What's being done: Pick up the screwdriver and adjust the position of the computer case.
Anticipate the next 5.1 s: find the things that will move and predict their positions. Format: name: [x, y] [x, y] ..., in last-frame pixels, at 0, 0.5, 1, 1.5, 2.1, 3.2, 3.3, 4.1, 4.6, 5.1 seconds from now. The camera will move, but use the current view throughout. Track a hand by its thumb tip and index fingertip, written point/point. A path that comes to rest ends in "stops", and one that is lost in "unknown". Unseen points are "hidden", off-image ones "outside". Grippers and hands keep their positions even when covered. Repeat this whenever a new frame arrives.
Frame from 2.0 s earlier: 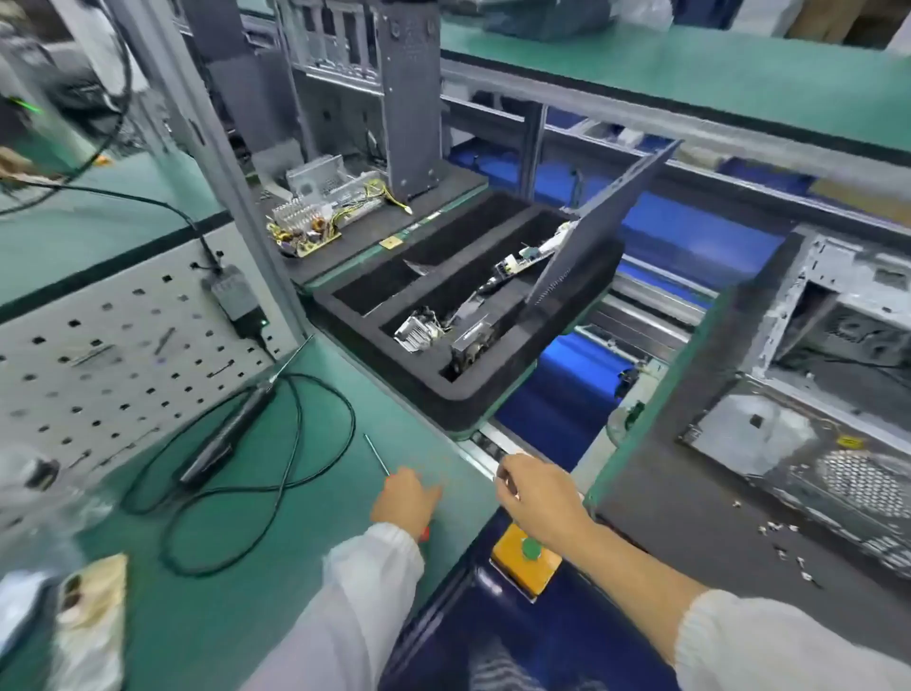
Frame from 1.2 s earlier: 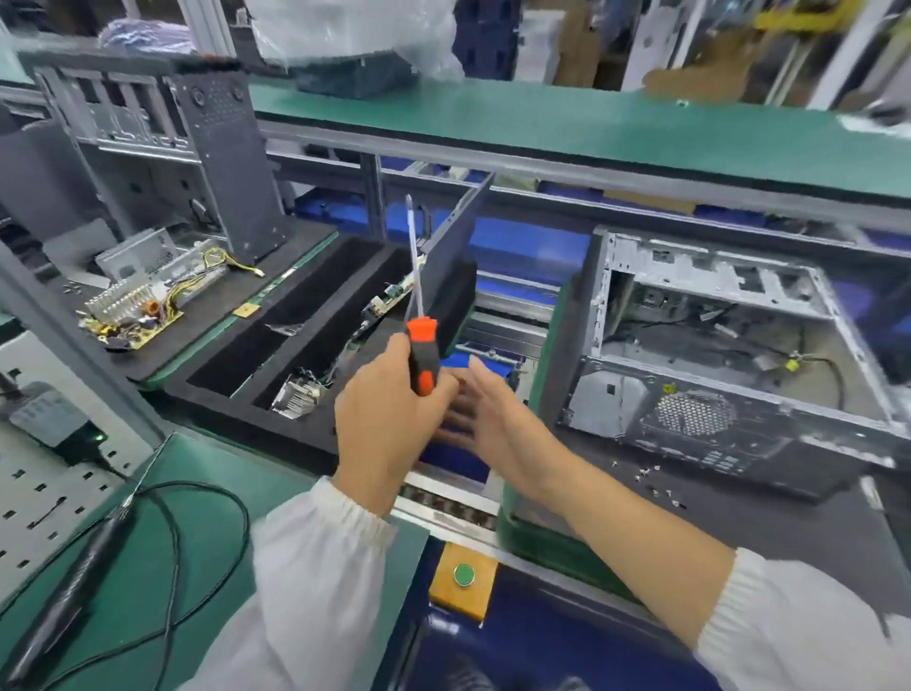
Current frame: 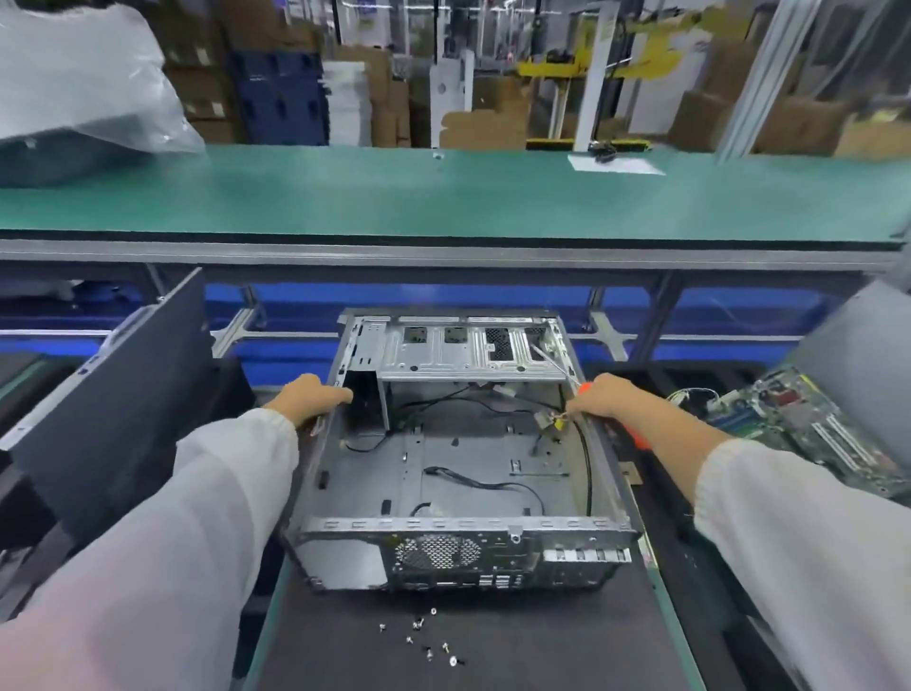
orange and black screwdriver: [585, 390] [595, 349] [599, 386] [596, 400] [597, 392] [491, 538] [486, 534] [358, 474] [341, 491] [367, 488]
open computer case: [458, 456] [456, 412] [463, 328] [463, 332] [459, 324] [436, 322] [456, 320] stops
left hand: [348, 397]/[325, 403] [337, 365]/[319, 368] [340, 369]/[335, 365] [339, 375]/[328, 385] [351, 366]/[337, 373] [355, 373]/[343, 365] [343, 378]/[330, 362] [347, 449]/[366, 462] [330, 464]/[350, 473] [360, 459]/[380, 469]
right hand: [568, 412]/[591, 412] [580, 367]/[606, 374] [579, 378]/[588, 373] [577, 397]/[593, 377] [579, 389]/[596, 383] [474, 532]/[492, 535] [476, 550]/[485, 542] [375, 682]/[373, 591] [409, 650]/[394, 634] [393, 624]/[408, 611]

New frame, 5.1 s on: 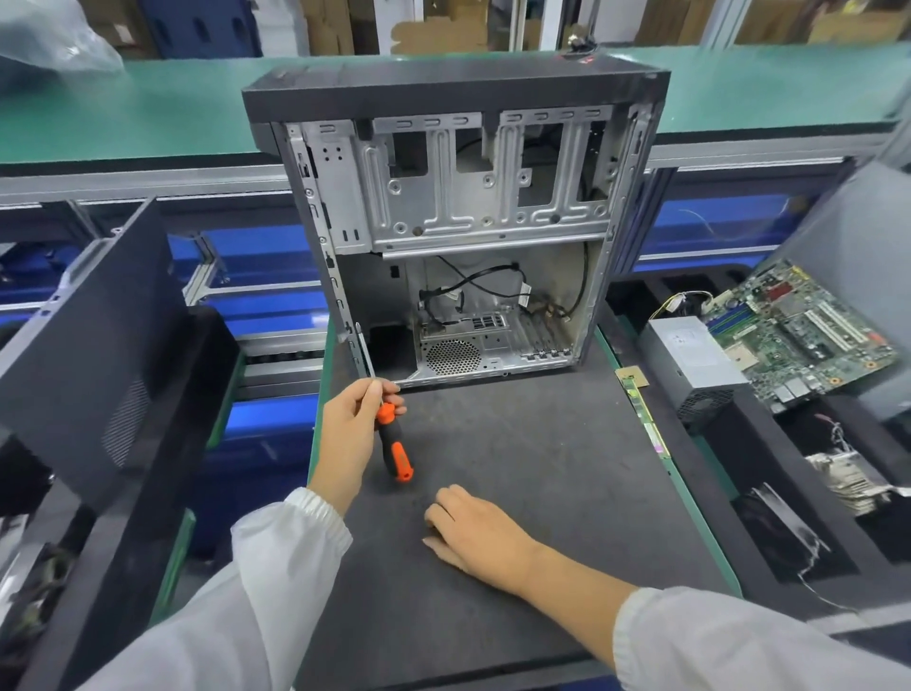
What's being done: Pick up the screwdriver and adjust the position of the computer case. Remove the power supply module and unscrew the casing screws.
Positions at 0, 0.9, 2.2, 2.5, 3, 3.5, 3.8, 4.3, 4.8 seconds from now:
orange and black screwdriver: [384, 413] [394, 410] [466, 406] [550, 400] [641, 405] [622, 412] [620, 406] [591, 389] [546, 385]
bunch of small screws: hidden hidden hidden [614, 484] [653, 477] [685, 472] [701, 469] stops
left hand: [373, 385]/[395, 392] [383, 381]/[406, 387] [457, 375]/[479, 383] [542, 370]/[565, 379] [630, 375]/[653, 384] [611, 385]/[632, 393] [610, 378]/[631, 385] [577, 361]/[600, 364] [532, 356]/[555, 359]
right hand: [427, 537]/[440, 524] [457, 544]/[490, 544] [482, 530]/[519, 552] [593, 469]/[599, 483] [719, 455]/[711, 453] [706, 469]/[691, 464] [728, 466]/[699, 457] [662, 374]/[700, 330] [676, 350]/[699, 297]

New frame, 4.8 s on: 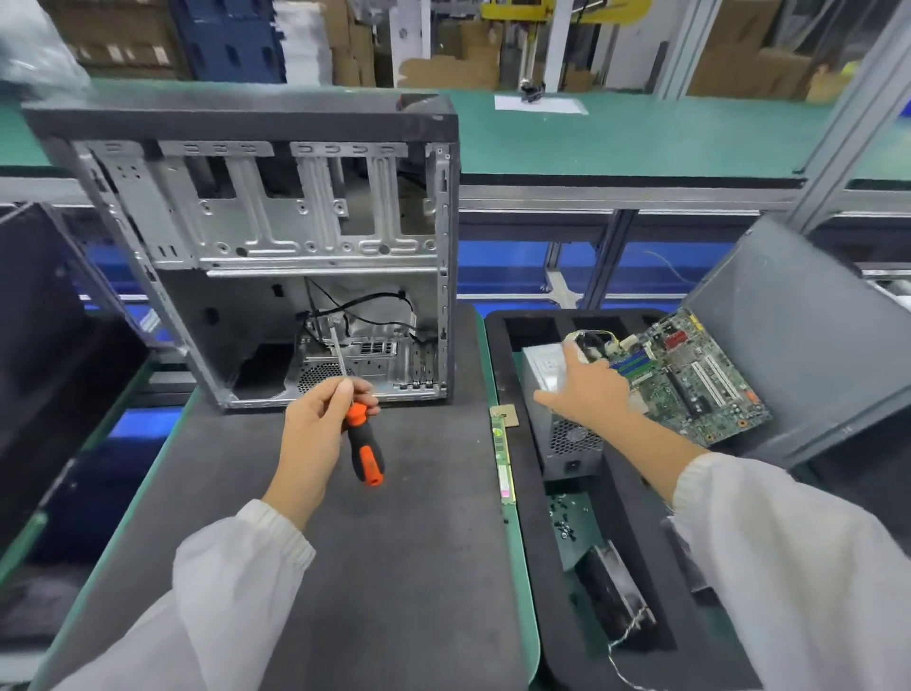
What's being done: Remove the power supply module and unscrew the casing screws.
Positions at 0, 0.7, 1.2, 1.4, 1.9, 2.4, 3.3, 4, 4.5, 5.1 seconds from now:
orange and black screwdriver: [356, 415] [250, 413] [144, 421] [116, 438] [207, 410] [291, 367] [259, 400] [257, 397] [264, 388] [258, 395]
gray power supply module: [561, 409] [509, 441] [352, 502] [338, 528] [248, 569] [293, 543] [329, 528] [346, 525] stops
left hand: [345, 384]/[369, 389] [249, 374]/[277, 386] [139, 376]/[167, 388] [114, 390]/[141, 405] [184, 399]/[208, 396] [299, 496]/[299, 455] [304, 473]/[297, 459] [288, 466]/[288, 454] [270, 406]/[289, 396] [273, 405]/[293, 399]
right hand: [536, 390]/[570, 339] [541, 412]/[558, 420] [270, 508]/[288, 425] [250, 551]/[260, 477] [223, 440]/[228, 425] [298, 309]/[326, 316] [242, 350]/[269, 339] [240, 347]/[271, 332] [232, 360]/[233, 319] [236, 360]/[228, 356]

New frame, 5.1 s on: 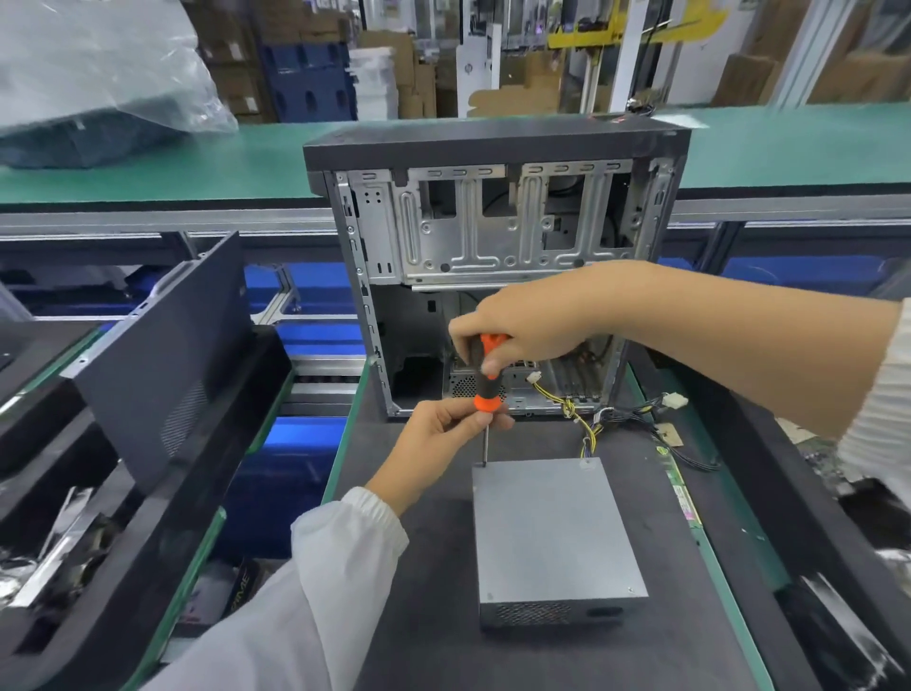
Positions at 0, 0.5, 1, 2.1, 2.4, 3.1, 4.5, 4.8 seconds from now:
orange and black screwdriver: [488, 402] [493, 399] [496, 401] [499, 399] [499, 403] [489, 397] [514, 373] [530, 366]
left hand: [489, 412]/[506, 407] [496, 413]/[507, 407] [498, 411]/[512, 408] [506, 413]/[518, 418] [508, 414]/[519, 420] [499, 409]/[515, 411] [479, 460]/[483, 435] [462, 432]/[472, 425]
right hand: [485, 366]/[474, 363] [498, 368]/[493, 360] [502, 372]/[482, 361] [477, 354]/[500, 348] [457, 359]/[519, 346] [457, 354]/[510, 334] [511, 328]/[527, 324] [546, 325]/[559, 327]

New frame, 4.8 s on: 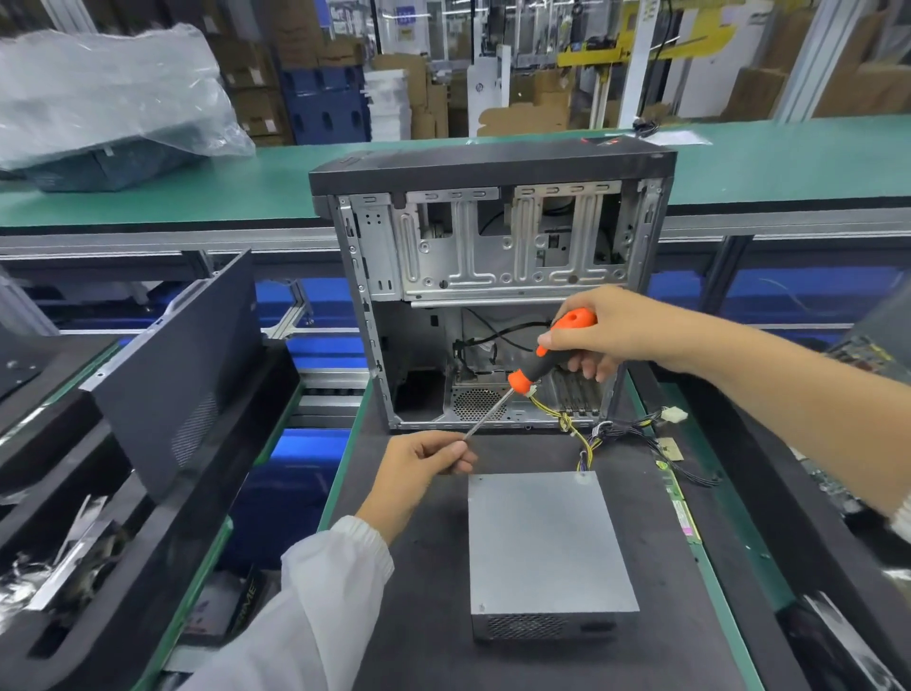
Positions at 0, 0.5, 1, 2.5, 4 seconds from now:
orange and black screwdriver: [521, 380] [629, 382] [624, 410] [612, 412] [610, 404]
left hand: [458, 445]/[468, 438] [581, 453]/[582, 450] [594, 484]/[588, 465] [594, 453]/[599, 456] [620, 419]/[629, 424]
right hand: [536, 340]/[550, 343] [623, 318]/[643, 332] [616, 353]/[641, 365] [580, 373]/[659, 361] [615, 397]/[580, 349]

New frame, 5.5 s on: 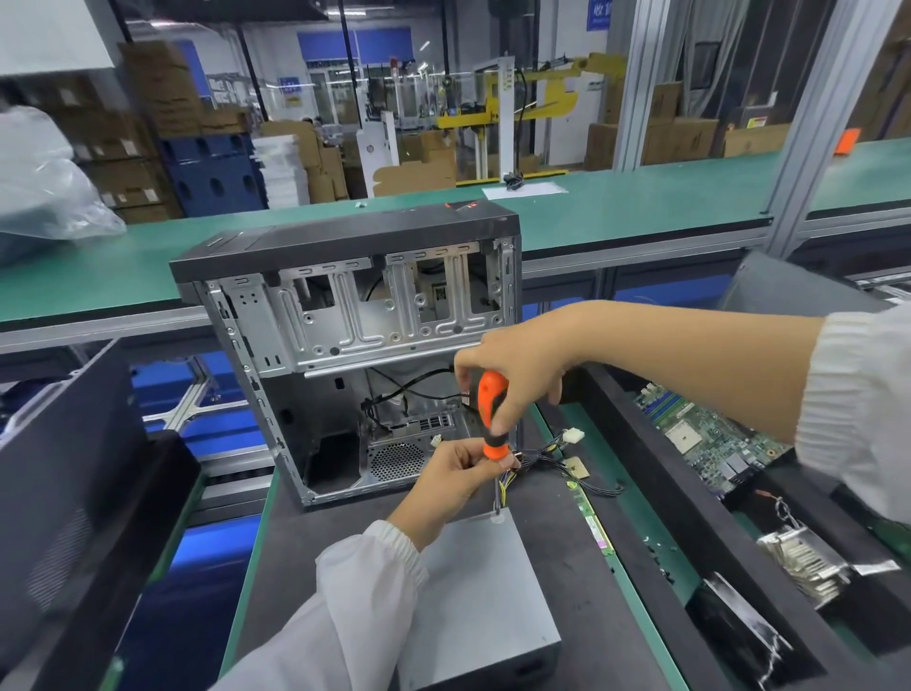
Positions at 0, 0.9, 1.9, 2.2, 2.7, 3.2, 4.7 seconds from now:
orange and black screwdriver: [495, 447] [501, 444] [503, 415] [526, 416] [546, 435] [540, 503] [381, 523]
gray power supply module: [478, 598] [478, 598] [478, 598] [478, 598] [478, 598] [478, 598] [444, 553]
left hand: [511, 456]/[517, 464] [514, 452]/[503, 467] [486, 488]/[486, 506] [506, 508]/[503, 507] [492, 484]/[486, 491] [371, 554]/[376, 562] [369, 590]/[354, 639]
right hand: [489, 429]/[471, 387] [463, 405]/[519, 395] [498, 372]/[515, 366] [519, 374]/[538, 367] [533, 397]/[550, 382] [521, 482]/[538, 479] [363, 460]/[393, 466]

